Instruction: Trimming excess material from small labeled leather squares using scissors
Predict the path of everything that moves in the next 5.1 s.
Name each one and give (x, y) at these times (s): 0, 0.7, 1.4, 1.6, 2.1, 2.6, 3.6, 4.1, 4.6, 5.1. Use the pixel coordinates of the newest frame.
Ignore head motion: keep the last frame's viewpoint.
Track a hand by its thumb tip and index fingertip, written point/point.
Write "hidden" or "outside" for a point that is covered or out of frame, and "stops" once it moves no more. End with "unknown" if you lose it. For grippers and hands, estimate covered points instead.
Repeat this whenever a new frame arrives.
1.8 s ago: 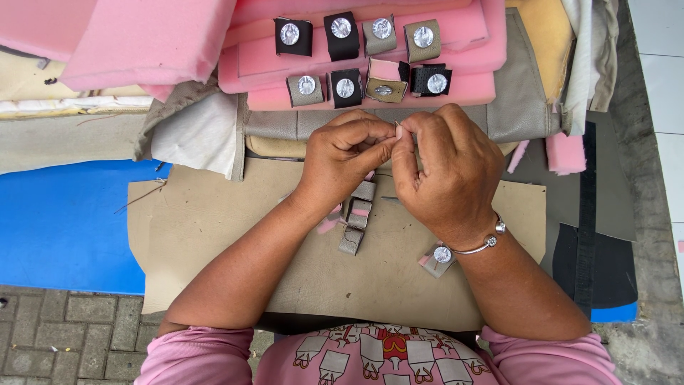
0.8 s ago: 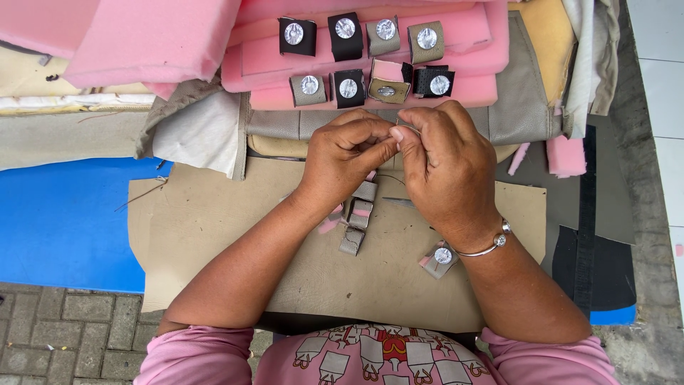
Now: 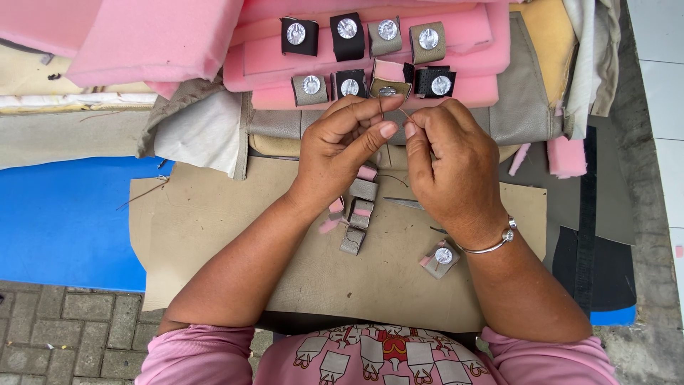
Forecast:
sewing needle: (385, 130) (384, 128) (394, 121) (397, 118) (395, 124) (394, 144) (392, 128) stops
thin brown thread: (406, 118) (397, 130) (403, 123) (406, 121) (401, 124) (402, 129) (394, 131) stops
left hand: (391, 128)/(395, 97) (393, 128)/(387, 124) (394, 126)/(394, 134) (398, 127)/(403, 127) (393, 126)/(394, 116) (394, 130)/(389, 143) (400, 139)/(402, 139) (400, 140)/(403, 140) stops
right hand: (416, 123)/(415, 130) (398, 132)/(401, 114) (416, 122)/(412, 124) (418, 114)/(414, 115) (409, 120)/(402, 126) (410, 125)/(407, 131) (401, 131)/(401, 133) stops

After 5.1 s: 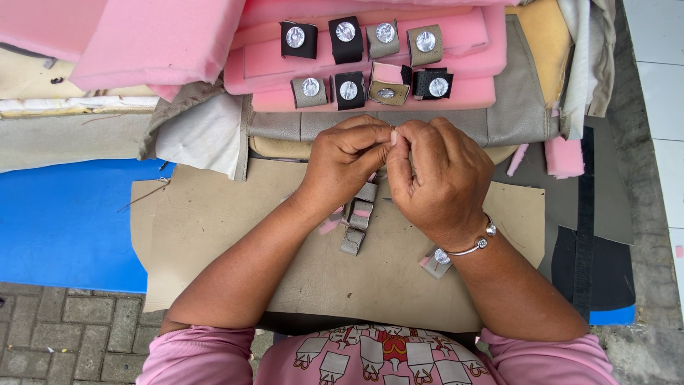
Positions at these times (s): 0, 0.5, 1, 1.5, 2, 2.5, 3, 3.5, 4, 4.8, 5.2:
sewing needle: (393, 129) (386, 129) (379, 128) (387, 138) (392, 140) (388, 133) (393, 146) (389, 138) (382, 139) (385, 129) (390, 132)
thin brown thread: (395, 133) (396, 126) (396, 119) (404, 129) (412, 137) (404, 134) (412, 141) (403, 138) (394, 134) (399, 122) (398, 131)
left hand: (402, 145)/(405, 138) (399, 137)/(401, 138) (388, 121)/(391, 100) (398, 140)/(405, 121) (404, 146)/(411, 133) (398, 139)/(397, 128) (405, 156)/(412, 136) (398, 145)/(396, 134) (386, 127)/(379, 123) (399, 130)/(408, 107) (397, 138)/(407, 122)
right hand: (402, 130)/(403, 132) (392, 129)/(394, 120) (396, 128)/(405, 115) (409, 125)/(411, 119) (405, 132)/(410, 122) (400, 134)/(405, 126) (403, 136)/(409, 125) (404, 137)/(406, 125) (400, 132)/(394, 130) (411, 118)/(410, 117) (404, 128)/(402, 123)

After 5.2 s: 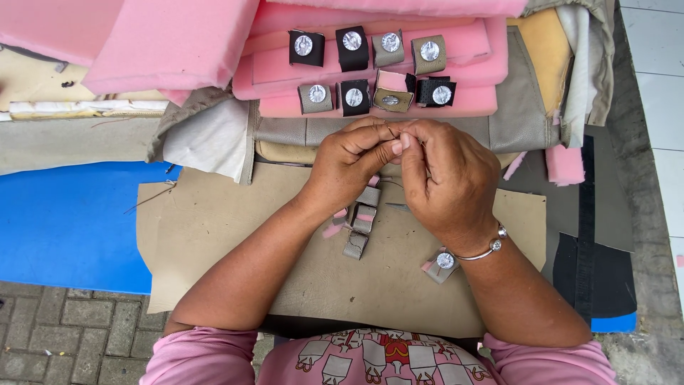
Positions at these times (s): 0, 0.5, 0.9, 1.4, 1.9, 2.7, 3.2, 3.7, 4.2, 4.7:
left hand: (402, 143)/(411, 127) (405, 145)/(412, 135) (404, 147)/(411, 140) (403, 147)/(410, 141) (405, 148)/(412, 139) (402, 143)/(410, 132) (403, 145)/(410, 137) (401, 141)/(410, 136) (403, 144)/(410, 137) (394, 127)/(398, 112)

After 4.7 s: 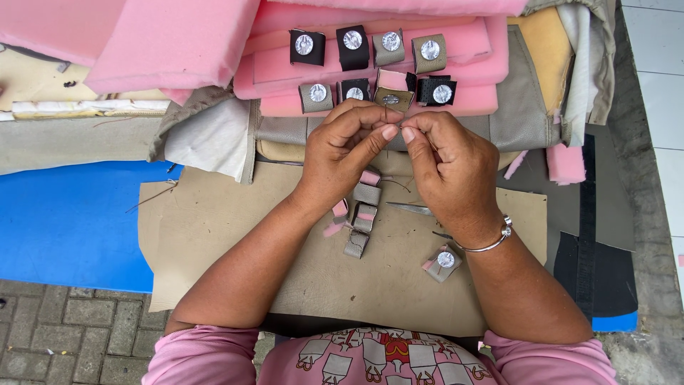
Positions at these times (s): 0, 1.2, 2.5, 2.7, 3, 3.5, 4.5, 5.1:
sewing needle: (387, 130) (387, 137) (401, 131) (401, 131) (401, 133) (401, 133) (396, 137) (397, 153)
thin brown thread: (402, 124) (408, 133) (418, 128) (418, 128) (419, 130) (420, 130) (410, 153) (401, 214)
left hand: (395, 126)/(398, 112) (395, 131)/(389, 134) (404, 144)/(404, 136) (402, 144)/(404, 136) (404, 146)/(405, 138) (403, 142)/(404, 137) (401, 133)/(409, 113) (403, 161)/(410, 180)
right hand: (412, 123)/(405, 123) (405, 130)/(400, 131) (414, 129)/(413, 129) (412, 129)/(413, 129) (414, 130)/(413, 132) (415, 131)/(413, 133) (421, 108)/(413, 80) (525, 83)/(512, 70)

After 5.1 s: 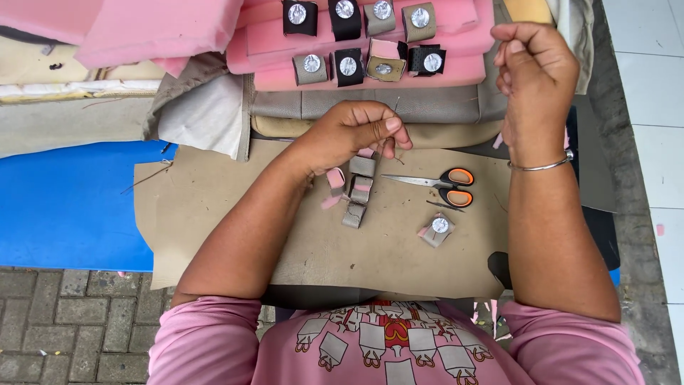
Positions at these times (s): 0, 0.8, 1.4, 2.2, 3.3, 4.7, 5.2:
scissors with black and orange handles: (438, 184) (438, 184) (438, 184) (461, 178) (413, 107) (428, 108) (431, 112)
gray leather loop with pink foam lining: (336, 180) (336, 180) (336, 180) (334, 172) (376, 98) (389, 118) (393, 121)
sewing needle: (391, 115) (374, 120) hidden hidden hidden hidden hidden
thin brown thread: (401, 150) (390, 146) (391, 143) (406, 132) stops
left hand: (398, 123)/(405, 143) (373, 129)/(366, 137) (370, 140)/(369, 126) (323, 182)/(338, 171) (387, 120)/(370, 87) (400, 144)/(387, 99) (403, 147)/(391, 108)
right hand: (511, 44)/(498, 32) (400, 154)/(399, 153) (397, 153)/(391, 148) (488, 193)/(452, 180) (396, 165)/(397, 134) (405, 162)/(404, 141) (408, 168)/(406, 144)

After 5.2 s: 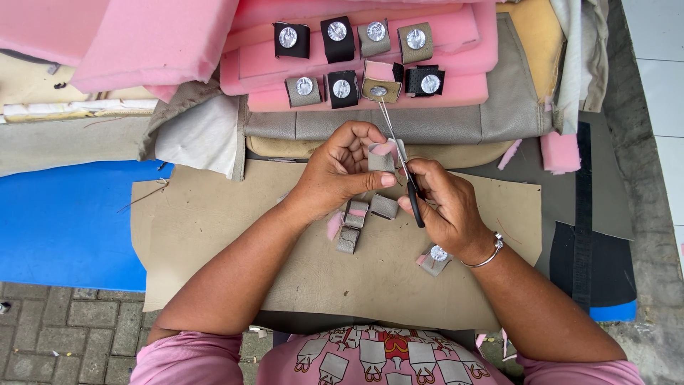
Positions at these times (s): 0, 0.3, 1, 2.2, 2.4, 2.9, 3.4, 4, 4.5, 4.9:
gray leather loop with pink foam lining: (384, 156) (376, 143) (370, 147) (373, 148) (374, 149) (373, 150) (370, 143) (371, 145) (366, 144) (366, 146)
left hand: (396, 180)/(384, 140) (382, 159)/(381, 125) (380, 158)/(368, 136) (376, 162)/(366, 136) (375, 164)/(366, 137) (377, 164)/(372, 134) (377, 152)/(373, 128) stops
right hand: (402, 200)/(402, 174) (403, 190)/(408, 163) (398, 200)/(399, 174) (401, 204)/(402, 179) (399, 209)/(401, 182) (399, 208)/(402, 180) (396, 193)/(394, 159) (397, 198)/(399, 164) stops

